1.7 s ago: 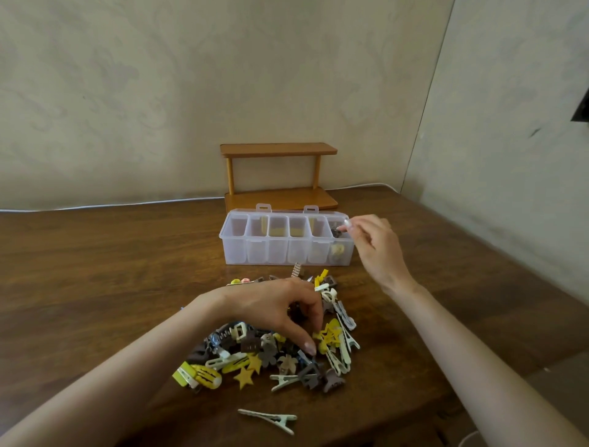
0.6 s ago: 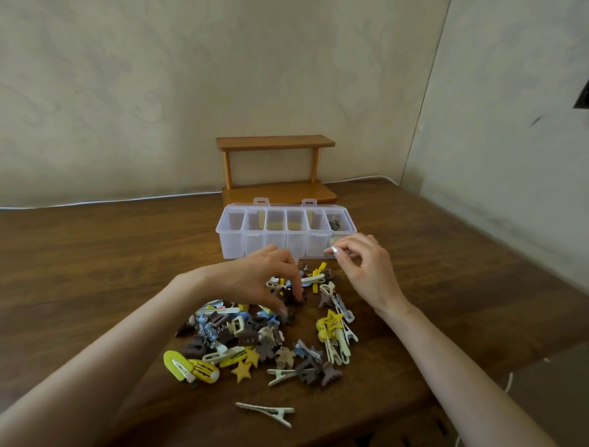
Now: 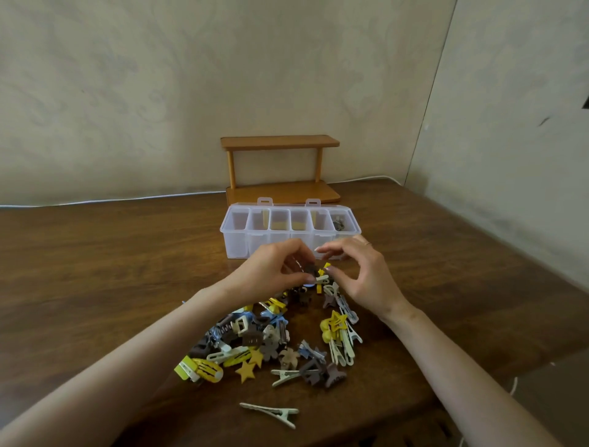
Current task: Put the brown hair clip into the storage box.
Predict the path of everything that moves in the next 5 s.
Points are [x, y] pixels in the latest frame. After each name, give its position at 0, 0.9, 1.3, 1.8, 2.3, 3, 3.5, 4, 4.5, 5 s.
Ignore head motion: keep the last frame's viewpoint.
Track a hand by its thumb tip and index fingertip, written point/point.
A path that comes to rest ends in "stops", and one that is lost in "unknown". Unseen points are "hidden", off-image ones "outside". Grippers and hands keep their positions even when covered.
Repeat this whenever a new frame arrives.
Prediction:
small gray claw clip: [308, 270] [339, 225] [339, 225] [339, 225] hidden hidden hidden hidden hidden hidden
beige flower hair clip: [289, 358] [289, 358] [289, 358] [289, 358] [289, 358] [289, 358] [299, 319] [305, 294] [366, 228] [345, 229]
gray flower hair clip: [270, 349] [270, 349] [270, 349] [270, 349] [270, 349] [270, 349] [284, 342] [287, 308] [311, 262] [309, 270]
left hand: [314, 277]/[315, 261] [302, 251]/[305, 250] [300, 251]/[304, 251] [306, 260]/[309, 260] [320, 283]/[321, 283] [277, 308]/[274, 298] [286, 340]/[291, 316] [293, 316]/[293, 297] [314, 269]/[314, 255] [313, 274]/[313, 263]
right hand: [324, 268]/[318, 251] [346, 213]/[345, 216] [353, 204]/[340, 219] [361, 204]/[346, 224] [352, 253]/[338, 260] [302, 360]/[296, 331] [305, 302]/[301, 292] [298, 301]/[308, 289] [364, 233]/[365, 221] [345, 212]/[344, 216]

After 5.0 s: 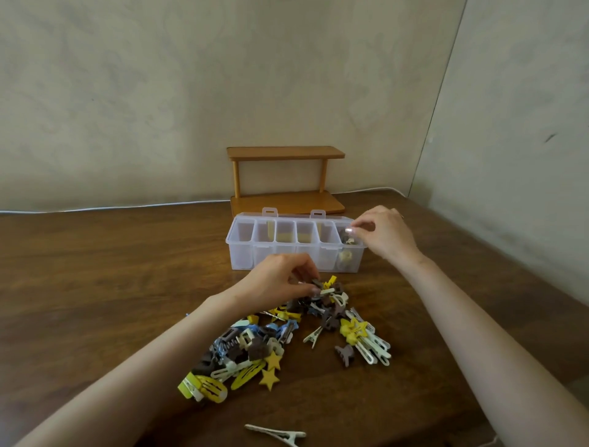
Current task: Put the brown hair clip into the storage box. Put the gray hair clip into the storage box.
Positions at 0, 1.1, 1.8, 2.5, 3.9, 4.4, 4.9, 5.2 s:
gray flower hair clip: [316, 284] [311, 269] [348, 233] [348, 239] hidden hidden hidden hidden
left hand: [319, 288]/[319, 277] [325, 276]/[320, 262] [312, 261]/[314, 261] [312, 261]/[313, 263] [269, 267]/[270, 264] [230, 309]/[225, 301] [197, 350]/[210, 314] [216, 346]/[224, 311]
right hand: [351, 225]/[350, 228] [320, 266]/[329, 261] [346, 223]/[346, 223] [348, 217]/[355, 237] [327, 264]/[322, 268] [325, 268]/[320, 273] stops

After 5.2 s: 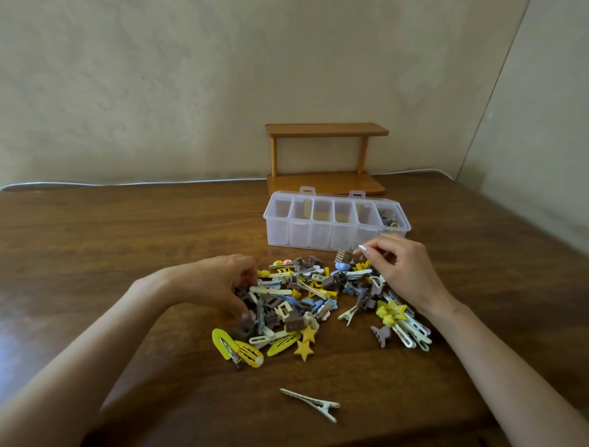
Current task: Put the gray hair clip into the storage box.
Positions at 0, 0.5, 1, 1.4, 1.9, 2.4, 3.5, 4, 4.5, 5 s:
small brown hair clip: hidden hidden hidden hidden [326, 258] [357, 223] hidden hidden hidden hidden
tan toothed claw clip: [342, 256] [342, 256] [342, 256] [342, 256] [342, 256] [342, 256] [344, 258] [374, 212] hidden hidden
left hand: [253, 315]/[260, 283] [280, 290]/[288, 274] [273, 281]/[279, 273] [278, 272]/[278, 265] [278, 238]/[281, 213] [279, 226]/[276, 224] [282, 220]/[277, 211] [307, 250]/[310, 244] [304, 251]/[307, 248] [308, 253]/[310, 249]
right hand: [363, 249]/[357, 254] [346, 278]/[331, 265] [343, 294]/[331, 277] [301, 275]/[299, 266] [324, 251]/[324, 253] [360, 221]/[359, 218] [346, 253]/[339, 248] [377, 216]/[376, 205] [382, 217]/[377, 216] [368, 269]/[369, 265]

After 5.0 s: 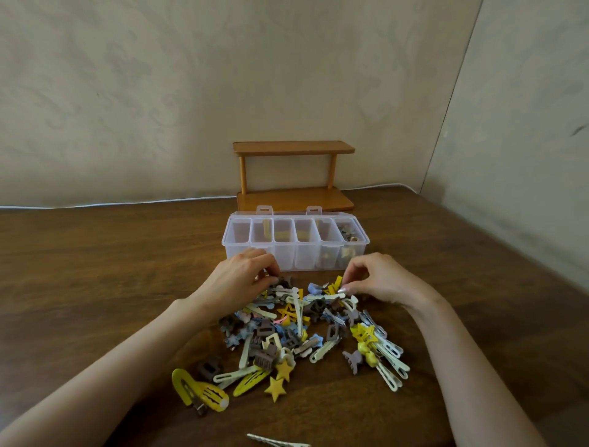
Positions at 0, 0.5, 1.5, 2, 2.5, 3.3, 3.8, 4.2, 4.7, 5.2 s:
gray-brown hair clip: hidden hidden hidden [279, 276] [296, 272] [348, 232] [348, 235] [349, 235] hidden hidden
gray hair clip: hidden hidden hidden hidden hidden hidden hidden hidden [290, 266] [321, 233]
left hand: [278, 276]/[280, 272] [284, 284]/[297, 272] [281, 281]/[292, 272] [274, 276]/[285, 265] [295, 267]/[298, 256] [282, 279]/[297, 270] [281, 281]/[289, 275] [279, 279]/[284, 276] [284, 256]/[290, 261] [281, 251]/[287, 252]
right hand: [339, 289]/[340, 285] [341, 261]/[334, 253] [327, 273]/[323, 271] [320, 286]/[314, 281] [301, 286]/[300, 266] [351, 235]/[345, 239] [350, 231]/[354, 232] [351, 223]/[352, 225] [299, 269]/[296, 262] [326, 240]/[325, 239]

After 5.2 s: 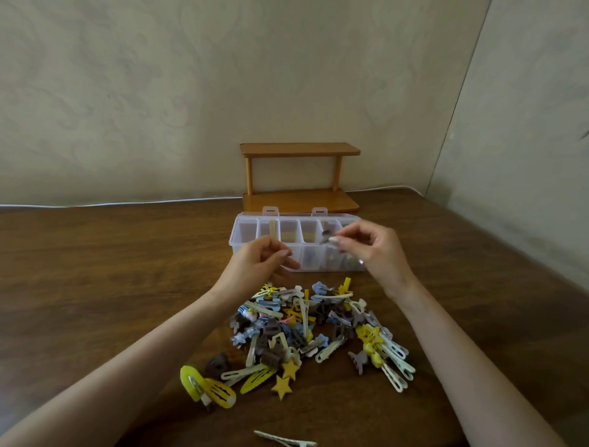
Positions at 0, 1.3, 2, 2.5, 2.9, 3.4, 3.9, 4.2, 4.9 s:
dark gray claw clip: hidden [320, 304] [320, 304] [318, 297] [319, 288] [331, 256] [339, 233] hidden hidden
brown claw clip: hidden hidden [303, 296] [302, 287] [301, 284] [305, 278] [305, 280] [304, 278] [310, 233]
left hand: [287, 251]/[293, 253] [309, 291]/[313, 289] [302, 285]/[306, 285] [299, 278]/[303, 279] [298, 275]/[301, 277] [300, 281]/[299, 269] [302, 287]/[308, 274] [302, 281]/[312, 265] [310, 225]/[306, 214]
right hand: [332, 241]/[331, 240] [344, 277]/[345, 277] [326, 267]/[323, 264] [316, 298]/[318, 292] [322, 285]/[322, 286] [334, 264]/[337, 254] [344, 231]/[347, 220] [358, 233]/[354, 227] [362, 256]/[356, 253]

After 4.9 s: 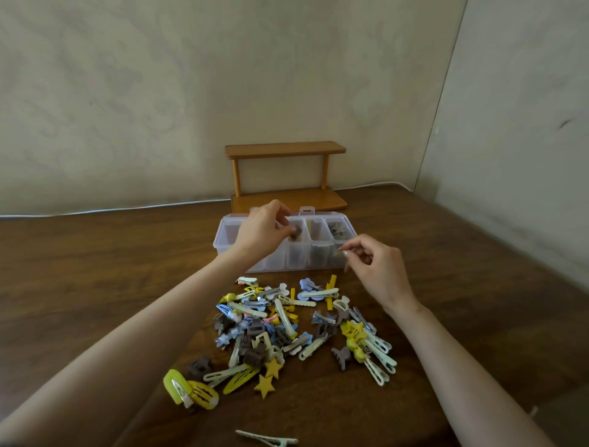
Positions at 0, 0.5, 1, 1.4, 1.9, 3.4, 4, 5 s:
dark brown hair clip: hidden hidden hidden hidden hidden [326, 330] [326, 330] [318, 308]
left hand: [294, 224]/[291, 214] [318, 228]/[307, 246] [325, 218]/[321, 225] [340, 300]/[346, 293] [344, 313]/[348, 305] [316, 296]/[316, 287] [317, 331]/[333, 317] [320, 314]/[327, 295]
right hand: [346, 253]/[340, 250] [347, 251]/[343, 247] [347, 250]/[344, 247] [347, 254]/[341, 254] [346, 256]/[340, 256] [327, 277]/[335, 279] [329, 289]/[337, 290] [331, 230]/[329, 239]

